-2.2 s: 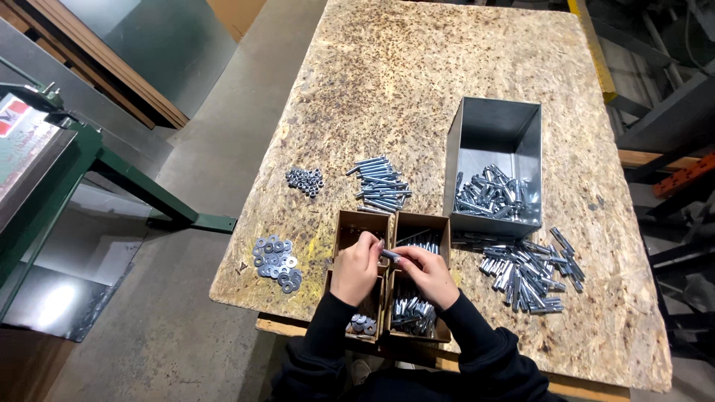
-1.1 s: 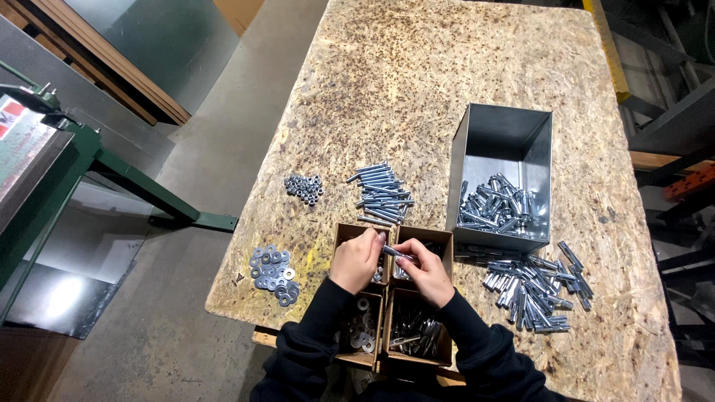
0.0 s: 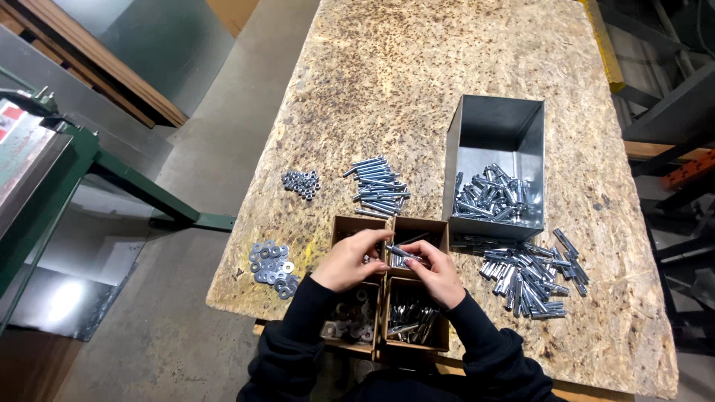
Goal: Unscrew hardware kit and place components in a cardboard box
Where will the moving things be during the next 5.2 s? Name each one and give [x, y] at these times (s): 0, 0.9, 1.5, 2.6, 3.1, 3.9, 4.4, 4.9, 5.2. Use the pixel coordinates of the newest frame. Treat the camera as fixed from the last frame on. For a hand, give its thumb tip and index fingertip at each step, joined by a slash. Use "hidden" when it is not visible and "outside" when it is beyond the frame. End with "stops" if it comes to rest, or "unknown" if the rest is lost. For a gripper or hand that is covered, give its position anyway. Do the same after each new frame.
metal sleeve anchor bolt: [400, 252] [422, 287] [432, 306] [455, 297] hidden hidden hidden hidden hidden
left hand: [384, 265]/[389, 233] [351, 315]/[356, 309] [424, 304]/[426, 296] [459, 303]/[459, 290] [430, 239]/[420, 235] [449, 227]/[438, 230] [464, 189]/[454, 197] [458, 183]/[448, 190] [451, 183]/[445, 176]
right hand: [405, 260]/[401, 248] [429, 293]/[425, 277] [442, 307]/[433, 296] [464, 309]/[456, 289] [486, 301]/[487, 278] [520, 234]/[520, 220] [490, 175]/[490, 168] [483, 182]/[480, 182] [490, 184]/[485, 178]

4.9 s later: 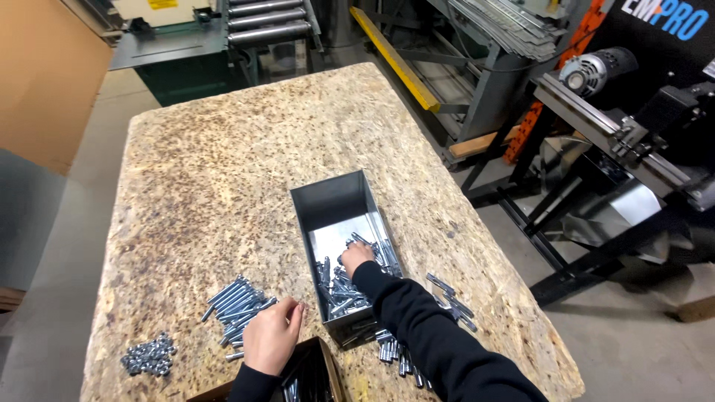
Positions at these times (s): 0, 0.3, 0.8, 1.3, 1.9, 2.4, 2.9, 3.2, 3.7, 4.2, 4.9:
metal sleeve anchor bolt: hidden [346, 244] [300, 306] outside outside outside outside outside outside outside outside
left hand: [300, 306]/[295, 316] [289, 315]/[282, 309] [232, 401]/[225, 389] outside outside outside outside outside outside outside outside
right hand: [348, 260]/[347, 259] [354, 261]/[348, 256] [307, 311]/[302, 302] outside outside outside outside outside outside outside outside

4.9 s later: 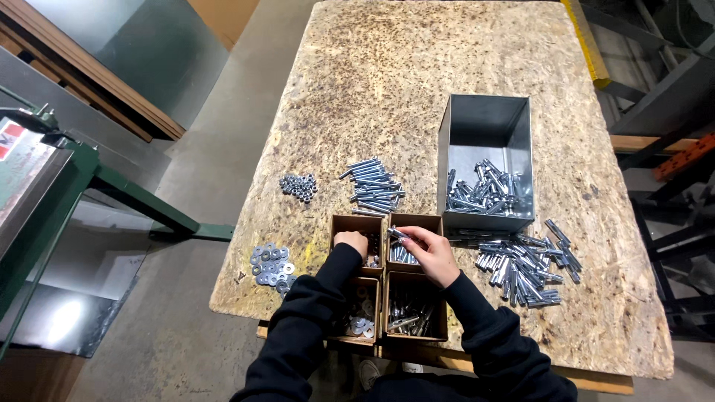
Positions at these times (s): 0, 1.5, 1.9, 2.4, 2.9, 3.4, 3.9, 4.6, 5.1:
metal sleeve anchor bolt: [399, 234] [424, 292] [423, 296] [462, 295] [446, 286] hidden hidden hidden hidden
left hand: [363, 250]/[358, 248] [382, 311]/[368, 309] [409, 287]/[413, 283] [426, 302]/[423, 297] [451, 291]/[451, 283] [433, 237]/[419, 232] [431, 244]/[418, 244] [414, 233]/[410, 234] [414, 234]/[411, 237]
right hand: [402, 240]/[398, 227] [433, 302]/[424, 283] [438, 311]/[435, 290] [471, 304]/[466, 288] [453, 300]/[454, 283] [496, 286]/[507, 265] [533, 237]/[542, 221] [479, 173]/[490, 164] [488, 169]/[487, 169]

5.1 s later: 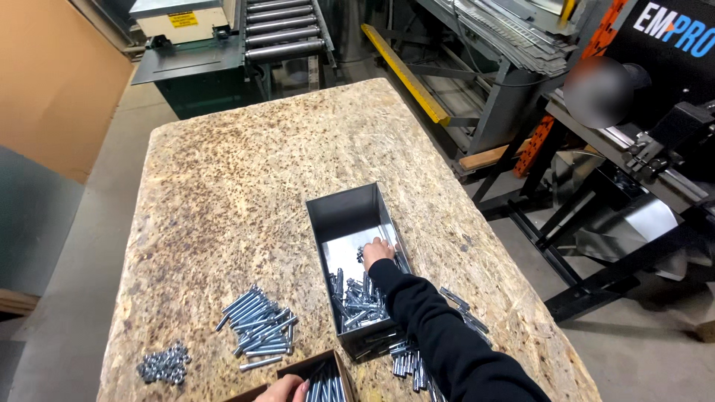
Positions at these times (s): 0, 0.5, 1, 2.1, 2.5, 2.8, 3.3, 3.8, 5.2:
metal sleeve anchor bolt: hidden [356, 275] outside outside outside outside outside outside outside
left hand: [306, 384]/[304, 388] [299, 400]/[298, 398] outside outside outside outside outside outside outside
right hand: [368, 256]/[369, 253] [351, 278]/[350, 273] outside/[324, 395] outside outside outside outside outside outside

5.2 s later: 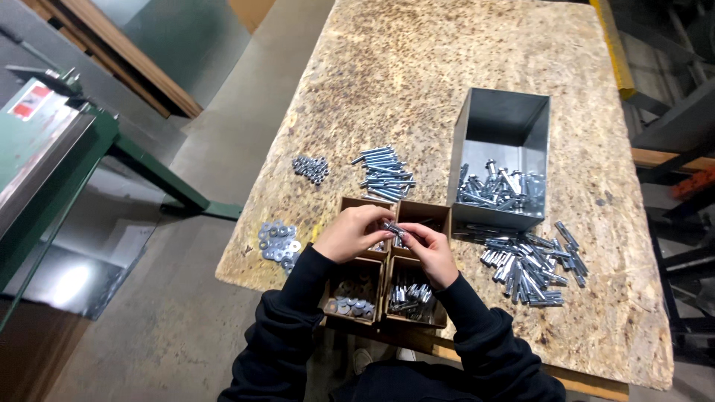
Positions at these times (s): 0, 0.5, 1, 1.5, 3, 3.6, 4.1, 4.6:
metal sleeve anchor bolt: [394, 230] [417, 247] [427, 263] [435, 277] hidden hidden hidden hidden
left hand: [390, 236]/[398, 216] [362, 283]/[364, 285] [363, 288]/[361, 290] [429, 275]/[429, 271] [435, 227]/[427, 222] [458, 205]/[444, 209] [436, 199]/[429, 205] [435, 205]/[426, 210]
right hand: [401, 232]/[397, 225] [425, 252]/[419, 243] [438, 269]/[431, 257] [444, 281]/[440, 267] [506, 253]/[506, 238] [518, 192]/[518, 186] [507, 176]/[505, 176] [507, 174]/[510, 171]

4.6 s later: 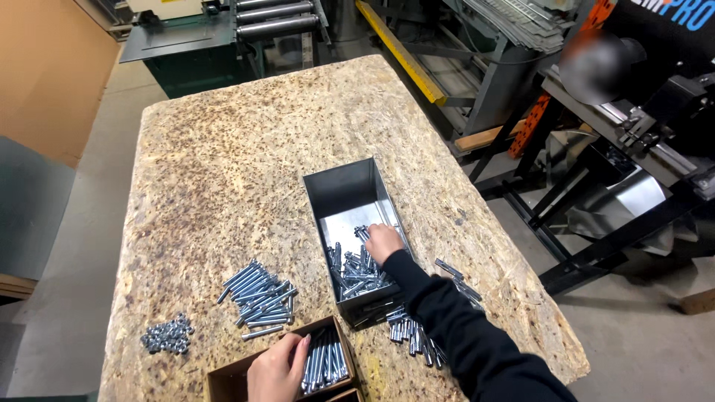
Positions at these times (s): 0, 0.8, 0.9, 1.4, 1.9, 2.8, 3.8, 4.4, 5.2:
metal sleeve anchor bolt: [364, 233] [324, 376] outside outside outside outside outside outside [301, 385]
left hand: [306, 341]/[301, 349] [302, 394]/[295, 369] outside/[290, 393] outside outside outside outside outside [266, 389]/[264, 384]
right hand: [372, 242]/[373, 236] [335, 383]/[319, 371] outside/[309, 396] outside outside outside outside outside [314, 389]/[303, 380]

